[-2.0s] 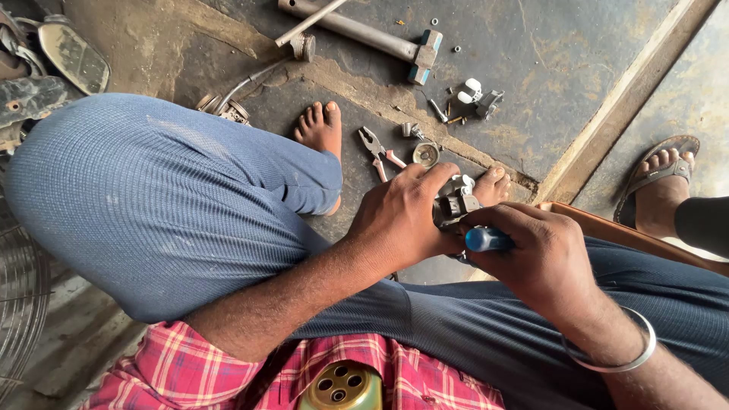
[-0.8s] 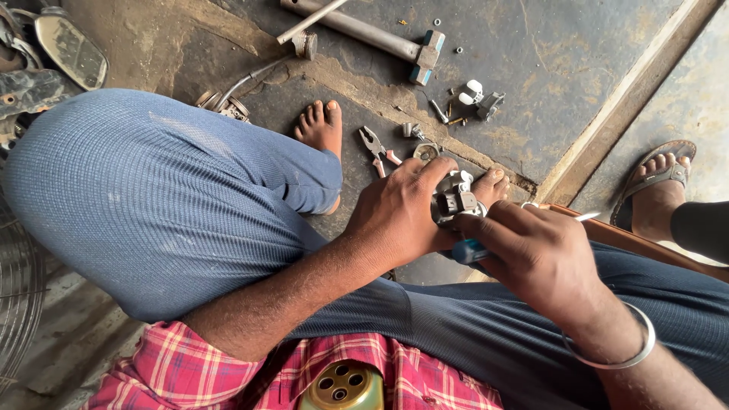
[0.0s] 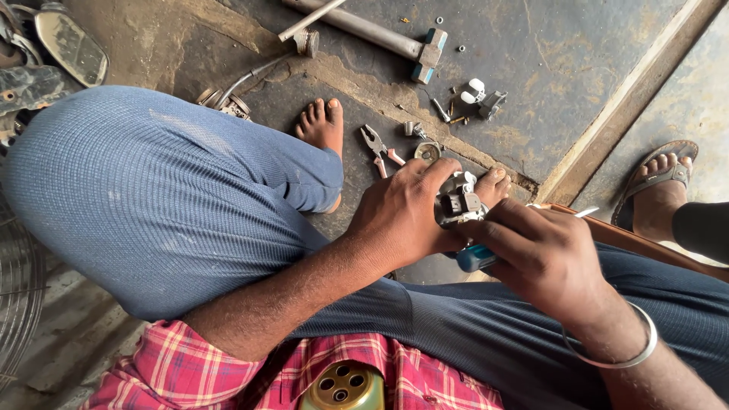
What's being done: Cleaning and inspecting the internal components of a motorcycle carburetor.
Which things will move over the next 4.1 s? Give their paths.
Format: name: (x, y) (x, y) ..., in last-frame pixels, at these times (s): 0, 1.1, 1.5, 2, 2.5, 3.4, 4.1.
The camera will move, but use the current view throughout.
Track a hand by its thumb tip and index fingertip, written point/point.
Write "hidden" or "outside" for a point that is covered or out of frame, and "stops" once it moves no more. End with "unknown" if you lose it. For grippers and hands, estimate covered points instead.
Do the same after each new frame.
silver metal carburetor body: (458, 200) (453, 187) (453, 188) (458, 193) (457, 186) stops
blue-handled screwdriver: (484, 255) (496, 223) (498, 225) (488, 248) (494, 215) (505, 205) (490, 218)
left hand: (469, 239)/(450, 168) (464, 229)/(451, 148) (460, 230)/(447, 152) (471, 228)/(452, 149) (459, 220)/(442, 143) (460, 214)/(439, 135) (462, 213)/(437, 142)
right hand: (486, 265)/(465, 223) (458, 219)/(480, 203) (459, 227)/(468, 204) (474, 249)/(460, 218) (457, 215)/(471, 199) (456, 208)/(473, 198) (461, 221)/(468, 194)

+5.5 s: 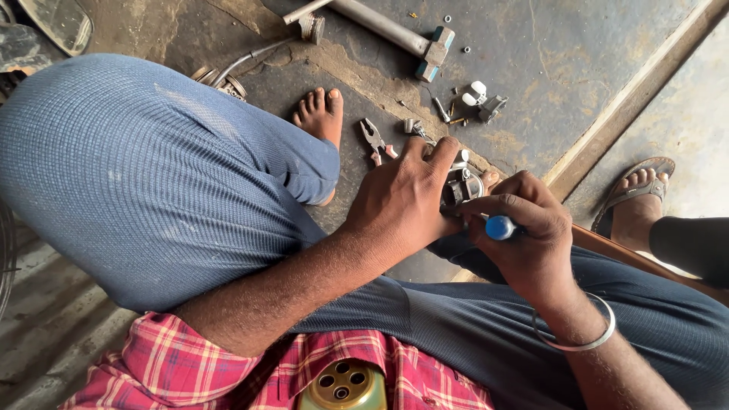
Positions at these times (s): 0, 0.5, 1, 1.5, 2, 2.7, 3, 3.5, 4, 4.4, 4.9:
blue-handled screwdriver: (500, 228) (496, 217) (496, 209) (501, 207) (499, 212) (505, 214) (506, 211) (525, 209) (511, 214) (527, 211) (540, 209)
small brass carburetor jet: hidden hidden hidden hidden hidden hidden hidden hidden hidden (472, 201) (490, 201)
left hand: (460, 222)/(447, 145) (457, 222)/(447, 145) (459, 214)/(445, 141) (457, 220)/(445, 141) (455, 220)/(441, 149) (456, 218)/(442, 149) (459, 215)/(441, 151) (460, 216)/(442, 147) (461, 218)/(442, 148) (461, 212)/(443, 140) (457, 211)/(447, 127)
right hand: (469, 224)/(468, 206) (461, 217)/(474, 200) (460, 212)/(475, 198) (461, 211)/(472, 207) (460, 215)/(474, 203) (462, 218)/(470, 209) (460, 214)/(474, 211) (472, 210)/(492, 205) (463, 216)/(476, 203) (487, 208)/(488, 198) (514, 210)/(512, 195)

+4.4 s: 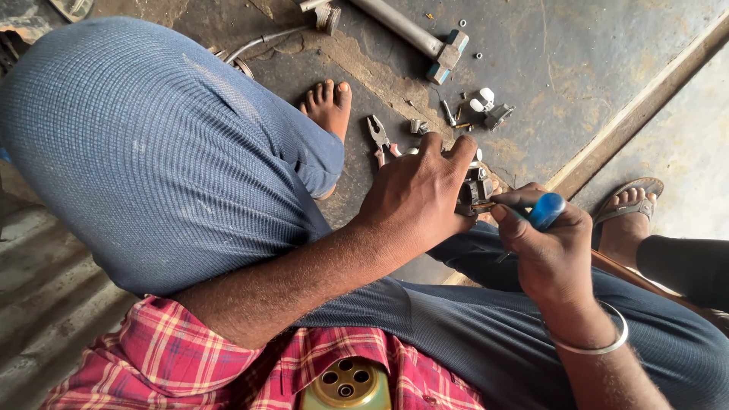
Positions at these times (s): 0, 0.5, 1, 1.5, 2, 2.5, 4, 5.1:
silver metal carburetor body: (475, 187) (478, 183) (480, 180) (502, 170) (510, 171) (507, 172) (503, 176) (503, 179)
blue-handled screwdriver: (539, 220) (553, 218) (556, 220) (581, 222) (579, 226) (576, 225) (568, 219) (562, 221)
small brass carburetor jet: (484, 206) (502, 207) (518, 221) (543, 218) (533, 216) (534, 215) (541, 220) (528, 214)
left hand: (473, 217)/(462, 143) (468, 215)/(467, 130) (473, 209)/(473, 129) (481, 217)/(512, 127) (487, 211)/(519, 127) (488, 211)/(515, 127) (480, 215)/(509, 131) (485, 217)/(511, 133)
right hand: (500, 214)/(500, 205) (527, 217)/(525, 203) (540, 226)/(526, 209) (562, 228)/(552, 222) (547, 229)/(547, 210) (550, 227)/(543, 199) (553, 232)/(545, 226) (540, 228)/(533, 201)

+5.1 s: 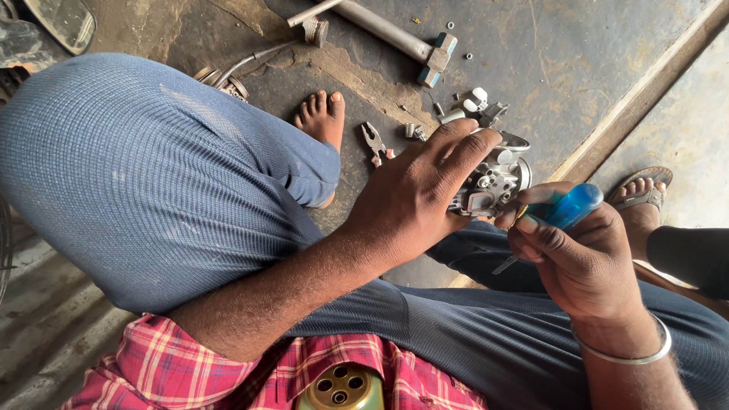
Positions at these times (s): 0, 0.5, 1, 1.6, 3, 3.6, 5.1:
silver metal carburetor body: (491, 178) (491, 178) (495, 176) (488, 179) (486, 182) (483, 178) (587, 210)
blue-handled screwdriver: (556, 218) (554, 219) (554, 219) (541, 217) (539, 218) (563, 219) outside
small brass carburetor jet: (521, 212) (519, 213) (518, 218) (504, 211) (499, 218) (517, 211) outside
left hand: (478, 217)/(493, 132) (479, 218)/(490, 130) (483, 217)/(498, 130) (493, 217)/(493, 132) (488, 222)/(493, 134) (485, 215)/(486, 130) (593, 278)/(590, 163)
right hand: (534, 226)/(525, 198) (531, 226)/(522, 196) (528, 230)/(524, 209) (513, 224)/(503, 197) (502, 227)/(501, 211) (527, 222)/(515, 196) outside

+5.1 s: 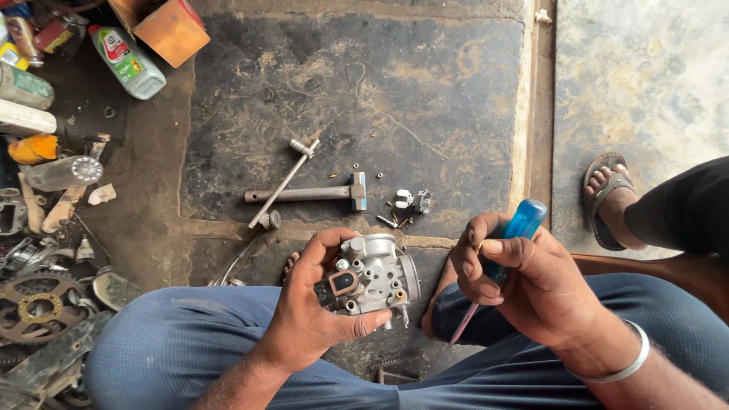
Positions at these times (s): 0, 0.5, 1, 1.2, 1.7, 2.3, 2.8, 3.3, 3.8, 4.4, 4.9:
blue-handled screwdriver: (502, 256) (502, 254) (502, 255) (504, 256) (505, 262) (502, 259) (500, 261) (499, 263) (498, 265) (497, 269) (496, 271)
small brass carburetor jet: (478, 246) (473, 250) (472, 254) (471, 256) (480, 275) (463, 262) (457, 249) (459, 255) (458, 259) (454, 262) (449, 263)
right hand: (493, 241)/(480, 248) (490, 248)/(468, 237) (487, 250)/(466, 233) (484, 264)/(465, 237) (483, 296)/(493, 274) (481, 263)/(468, 257) (476, 255)/(452, 231) (470, 271)/(448, 241) (463, 274)/(447, 245) (462, 279)/(458, 242) (455, 279)/(460, 256)

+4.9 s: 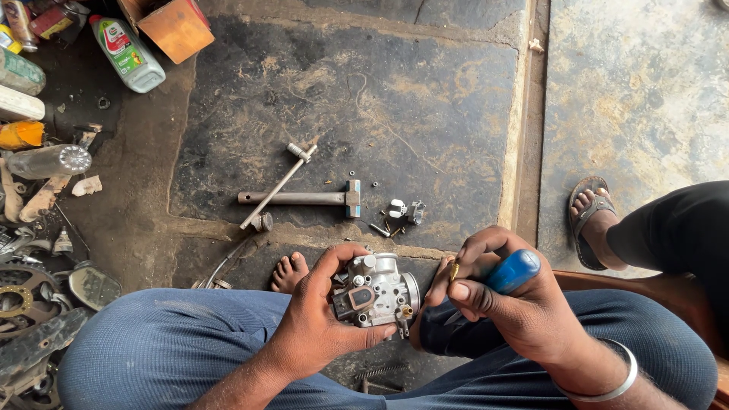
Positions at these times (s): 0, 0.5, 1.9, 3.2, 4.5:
blue-handled screwdriver: (500, 280) (500, 281) (498, 288) (484, 292) (492, 286)
small brass carburetor jet: (453, 271) (457, 273) (452, 270) (443, 281) (448, 285)
left hand: (391, 335)/(368, 257) (392, 336)/(368, 256) (391, 336)/(368, 258) (391, 335)/(370, 255) (401, 330)/(383, 257)
right hand: (459, 287)/(464, 265) (458, 287)/(470, 262) (453, 283)/(462, 248) (446, 302)/(440, 277) (454, 303)/(451, 289)

